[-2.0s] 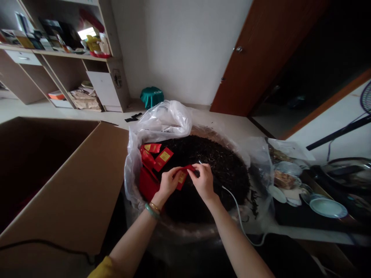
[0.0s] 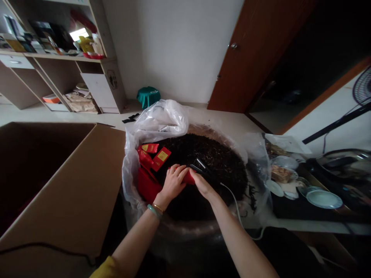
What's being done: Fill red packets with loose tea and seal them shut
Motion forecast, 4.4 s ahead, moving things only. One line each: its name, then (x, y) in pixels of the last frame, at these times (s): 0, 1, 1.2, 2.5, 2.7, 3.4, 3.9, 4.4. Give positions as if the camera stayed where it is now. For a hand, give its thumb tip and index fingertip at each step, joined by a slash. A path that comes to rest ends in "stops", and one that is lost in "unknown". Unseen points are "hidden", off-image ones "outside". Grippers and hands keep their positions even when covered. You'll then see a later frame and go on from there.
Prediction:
red tea packet with gold label: (187, 177) (180, 172) (180, 171) (176, 170) (176, 170) (176, 171) (177, 172) (182, 172)
left hand: (183, 182)/(189, 168) (179, 176)/(183, 165) (179, 175)/(180, 164) (179, 176)/(177, 164) (179, 175)/(177, 163) (178, 176)/(175, 161) (179, 175)/(178, 162) (179, 175)/(179, 161)
right hand: (190, 168)/(181, 173) (190, 194)/(191, 177) (182, 208)/(181, 178) (182, 167)/(180, 154) (183, 168)/(179, 157) (178, 169)/(179, 152) (182, 169)/(177, 168) (183, 173)/(180, 165)

